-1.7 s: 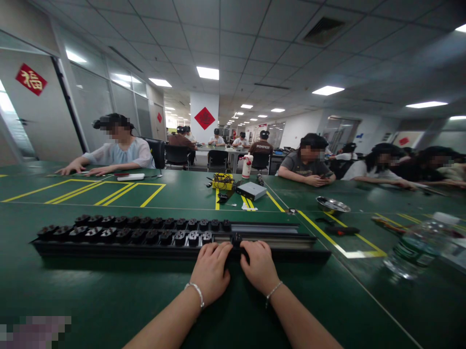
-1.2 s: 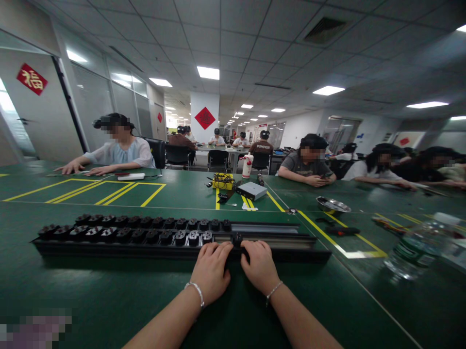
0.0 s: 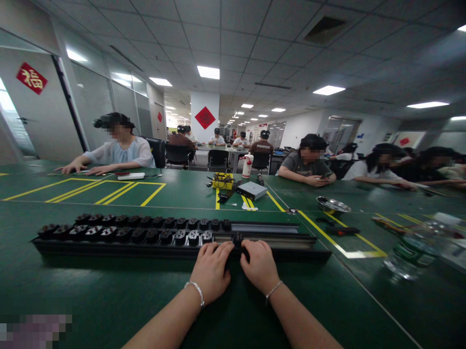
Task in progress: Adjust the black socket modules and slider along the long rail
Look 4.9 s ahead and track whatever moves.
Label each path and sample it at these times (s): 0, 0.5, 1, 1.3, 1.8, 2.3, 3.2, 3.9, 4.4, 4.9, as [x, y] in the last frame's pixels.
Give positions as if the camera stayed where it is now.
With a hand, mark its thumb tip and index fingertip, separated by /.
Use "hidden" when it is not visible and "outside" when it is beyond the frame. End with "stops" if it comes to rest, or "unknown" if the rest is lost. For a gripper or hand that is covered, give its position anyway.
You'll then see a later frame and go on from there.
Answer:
left hand: [225, 271]/[235, 247] [226, 272]/[236, 247] [226, 273]/[236, 247] [225, 272]/[237, 247] [225, 273]/[237, 246] [226, 273]/[237, 247] [227, 273]/[237, 247] [231, 277]/[239, 247] [239, 268]/[240, 250] [236, 267]/[241, 246]

